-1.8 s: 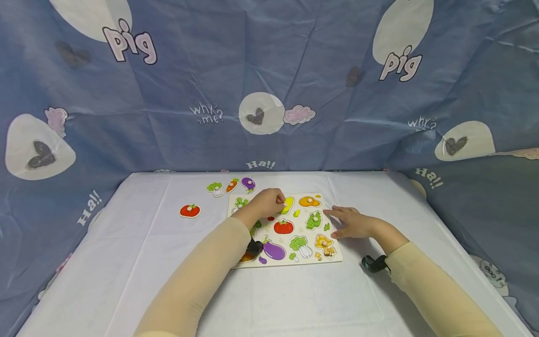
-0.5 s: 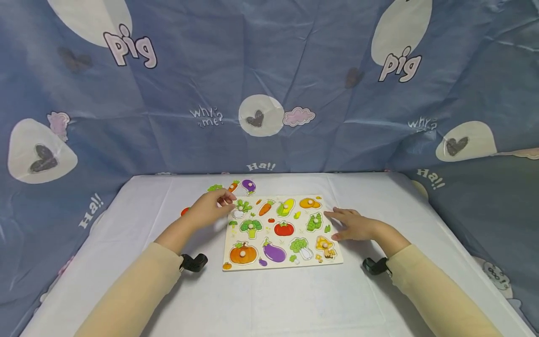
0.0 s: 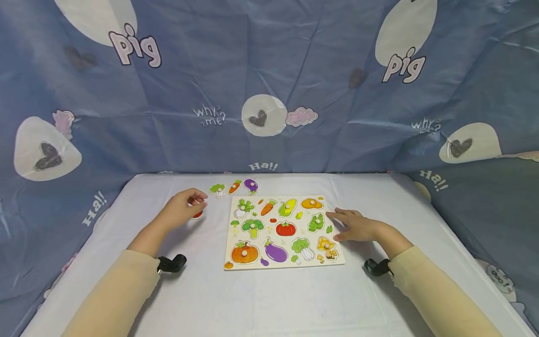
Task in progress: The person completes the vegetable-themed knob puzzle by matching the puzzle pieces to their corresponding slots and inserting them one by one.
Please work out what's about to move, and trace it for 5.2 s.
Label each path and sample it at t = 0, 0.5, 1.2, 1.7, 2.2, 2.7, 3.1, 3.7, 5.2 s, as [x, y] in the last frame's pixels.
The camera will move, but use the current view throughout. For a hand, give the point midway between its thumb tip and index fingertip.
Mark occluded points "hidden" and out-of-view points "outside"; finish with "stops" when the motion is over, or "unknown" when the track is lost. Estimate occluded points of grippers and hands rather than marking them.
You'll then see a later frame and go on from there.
red tomato puzzle piece: [195, 213] [195, 213] [195, 213] [195, 213] [194, 213] [193, 211] [203, 210] [233, 213] [286, 229]
left hand: [201, 201] [189, 205] [190, 211] [190, 212] [189, 212] [188, 209] [198, 209] [227, 212] [280, 227]

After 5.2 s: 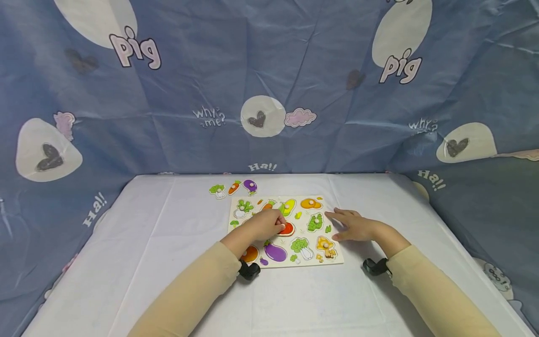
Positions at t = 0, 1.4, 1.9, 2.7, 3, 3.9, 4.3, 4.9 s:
left hand: [279, 226] [280, 228] [276, 224] [253, 195] [234, 188] [215, 190] stops

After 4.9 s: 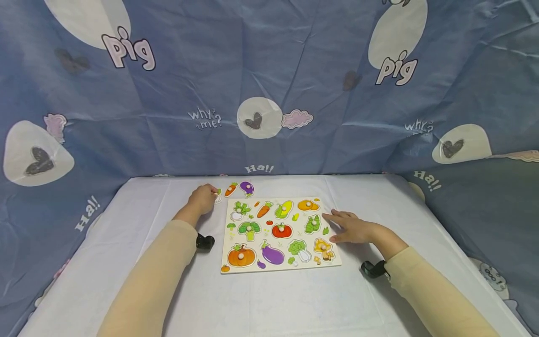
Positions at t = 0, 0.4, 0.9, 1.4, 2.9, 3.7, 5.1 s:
green and white cabbage puzzle piece: [216, 194] [214, 196] [215, 200] [230, 206] [286, 236] [300, 251] [300, 252]
left hand: [211, 194] [209, 194] [211, 198] [227, 205] [283, 235] [296, 249] [297, 251]

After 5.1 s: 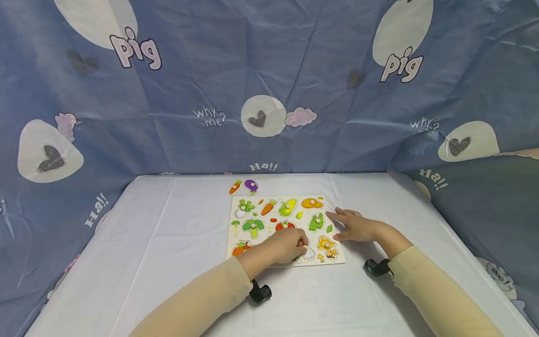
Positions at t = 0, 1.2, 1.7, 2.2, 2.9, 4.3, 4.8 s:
left hand: [300, 249] [249, 199] [239, 185] [235, 182] [231, 184] [232, 189] [238, 184]

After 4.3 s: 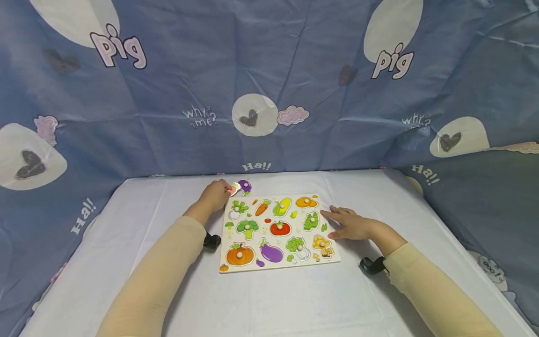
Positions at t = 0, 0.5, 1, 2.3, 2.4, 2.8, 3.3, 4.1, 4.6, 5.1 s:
orange carrot puzzle piece: [232, 190] [236, 184] [255, 191] [263, 206] stops
left hand: [224, 190] [230, 185] [249, 193] [257, 207] [257, 208] [257, 208] [256, 209] [255, 210] [247, 193] [241, 183]

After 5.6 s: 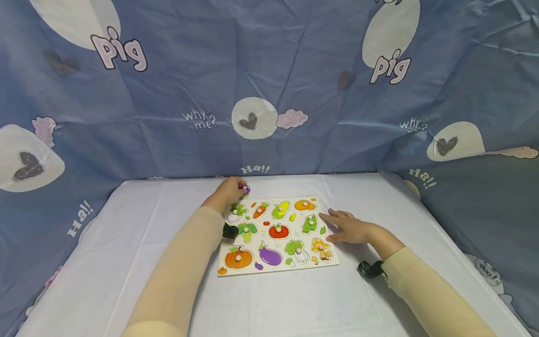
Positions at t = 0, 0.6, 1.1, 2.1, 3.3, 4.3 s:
purple eggplant puzzle piece: [245, 190] [245, 192] [242, 192] [240, 194] [255, 222] [267, 251]
left hand: [241, 187] [239, 190] [236, 188] [235, 190] [252, 220] [264, 247]

